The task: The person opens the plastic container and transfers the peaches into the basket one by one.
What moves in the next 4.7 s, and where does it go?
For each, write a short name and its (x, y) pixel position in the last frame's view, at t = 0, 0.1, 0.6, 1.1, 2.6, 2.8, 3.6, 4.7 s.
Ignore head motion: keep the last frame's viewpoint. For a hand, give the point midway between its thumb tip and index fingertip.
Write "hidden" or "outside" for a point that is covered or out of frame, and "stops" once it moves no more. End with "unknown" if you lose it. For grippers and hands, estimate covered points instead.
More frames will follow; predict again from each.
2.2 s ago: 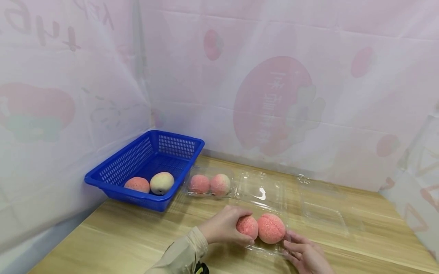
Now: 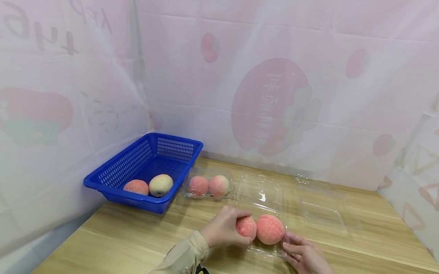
pink peach: (246, 228) (245, 228) (246, 225) (244, 218) (239, 212) (239, 212) (226, 194) (142, 170)
left hand: (246, 227) (246, 226) (248, 222) (244, 211) (236, 203) (235, 202) (220, 185) (138, 160)

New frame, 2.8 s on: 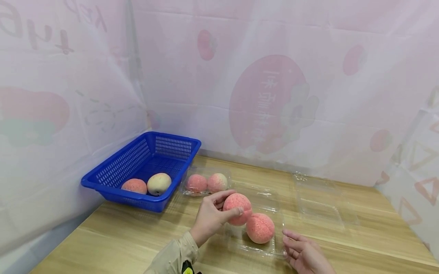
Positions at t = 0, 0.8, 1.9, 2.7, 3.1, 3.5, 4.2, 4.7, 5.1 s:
pink peach: (237, 209) (224, 192) (139, 169) (155, 186) (160, 188) stops
left hand: (233, 199) (219, 183) (136, 159) (154, 177) (155, 176) (158, 172) (176, 172) (205, 185) (225, 199)

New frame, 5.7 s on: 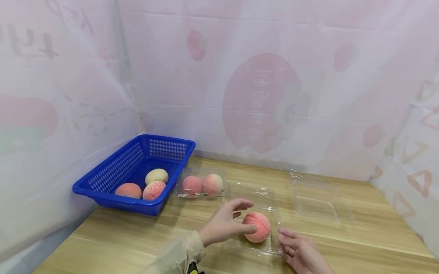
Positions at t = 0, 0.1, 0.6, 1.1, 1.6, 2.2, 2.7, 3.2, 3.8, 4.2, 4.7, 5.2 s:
left hand: (250, 216) (252, 216) (256, 222) (254, 228) (255, 230) (255, 230) (256, 231) (256, 232) (257, 232) (257, 232) (258, 226) (258, 223)

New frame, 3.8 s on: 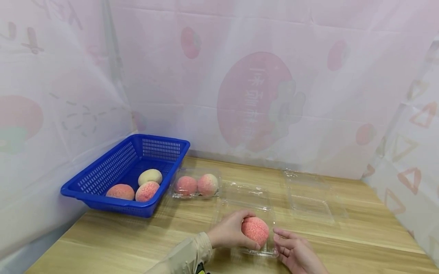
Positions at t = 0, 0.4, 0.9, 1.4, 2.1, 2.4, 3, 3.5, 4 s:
pink peach: (254, 231) (254, 231) (255, 226) (256, 224) (254, 219) (254, 215) (239, 196) (212, 182) (181, 168)
left hand: (253, 233) (253, 232) (254, 227) (254, 223) (253, 219) (252, 214) (235, 194) (209, 180) (176, 165)

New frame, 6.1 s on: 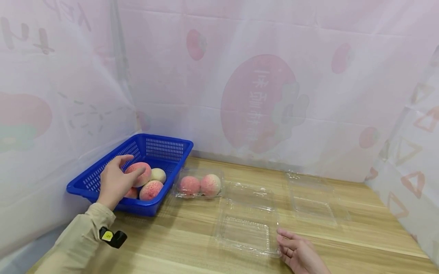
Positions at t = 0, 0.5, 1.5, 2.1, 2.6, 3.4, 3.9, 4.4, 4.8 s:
clear plastic clamshell container: (248, 218) (248, 218) (248, 218) (249, 219) (249, 218) (251, 217) (255, 203) (262, 186) (267, 182)
left hand: (134, 161) (150, 162) (208, 204) (212, 216) (214, 221) (217, 221) (219, 204) (230, 188) (236, 186)
right hand: (269, 234) (269, 233) (271, 233) (271, 233) (270, 233) (274, 229) (276, 212) (281, 196) (283, 191)

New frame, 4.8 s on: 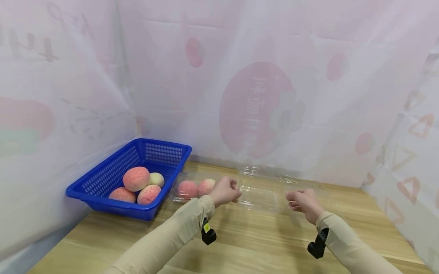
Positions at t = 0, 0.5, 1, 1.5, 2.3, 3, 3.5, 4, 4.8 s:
left hand: (233, 190) (229, 191) (233, 189) (204, 186) (193, 194) (191, 192) (188, 190) (175, 191) (175, 195)
right hand: (280, 196) (281, 195) (282, 193) (263, 191) (230, 195) (214, 198) (216, 195) (220, 194) (224, 194)

